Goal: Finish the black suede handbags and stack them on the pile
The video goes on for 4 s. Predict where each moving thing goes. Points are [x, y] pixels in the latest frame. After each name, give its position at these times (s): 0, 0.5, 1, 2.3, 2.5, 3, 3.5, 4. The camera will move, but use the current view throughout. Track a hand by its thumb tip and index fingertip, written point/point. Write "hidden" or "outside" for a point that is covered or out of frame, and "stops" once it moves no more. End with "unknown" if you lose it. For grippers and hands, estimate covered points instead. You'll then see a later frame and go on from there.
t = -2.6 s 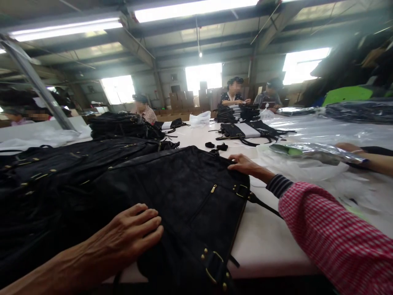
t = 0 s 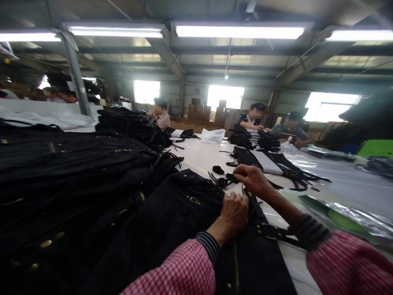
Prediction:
black suede handbag with gold buckles: [200, 234] [190, 224] [201, 230] [202, 259] [201, 261] outside outside [212, 265]
bundled black shoulder strap: [232, 178] [217, 171] [253, 143] [290, 211] stops
left hand: [244, 208]/[244, 204] [247, 211]/[248, 199] [248, 208]/[240, 194] [214, 186]/[214, 181] [215, 187]/[212, 180] [249, 177]/[247, 173] [271, 175]/[260, 171] [269, 204]/[255, 201]
right hand: [236, 178]/[234, 179] [222, 175]/[221, 174] [253, 153]/[257, 150] [344, 260]/[333, 245] [342, 255]/[334, 248] [335, 243]/[310, 219] [295, 252]/[296, 255] [276, 285]/[262, 261]

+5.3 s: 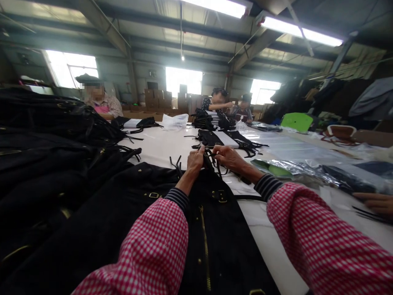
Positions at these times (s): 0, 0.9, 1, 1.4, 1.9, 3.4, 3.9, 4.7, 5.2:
black suede handbag with gold buckles: [190, 238] [192, 239] [191, 240] [193, 229] [191, 239] [188, 266] [160, 267] [156, 258] [154, 271]
left hand: [204, 145]/[205, 155] [200, 150]/[200, 158] [203, 149]/[203, 157] [208, 147]/[209, 155] [205, 156]/[207, 165] [239, 248]/[248, 251] [210, 230]/[193, 232] [215, 255]/[201, 227] [209, 237]/[201, 222]

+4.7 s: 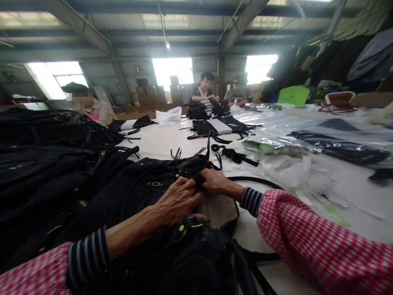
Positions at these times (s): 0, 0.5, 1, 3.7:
black suede handbag with gold buckles: [163, 229] [162, 238] [165, 232] [169, 220]
left hand: [207, 220]/[195, 202] [204, 209]/[196, 199] [204, 201]/[204, 200] [200, 195]/[198, 203]
right hand: [204, 183]/[202, 180] [210, 186]/[209, 188] [211, 202]/[212, 207] [324, 189]/[321, 190]

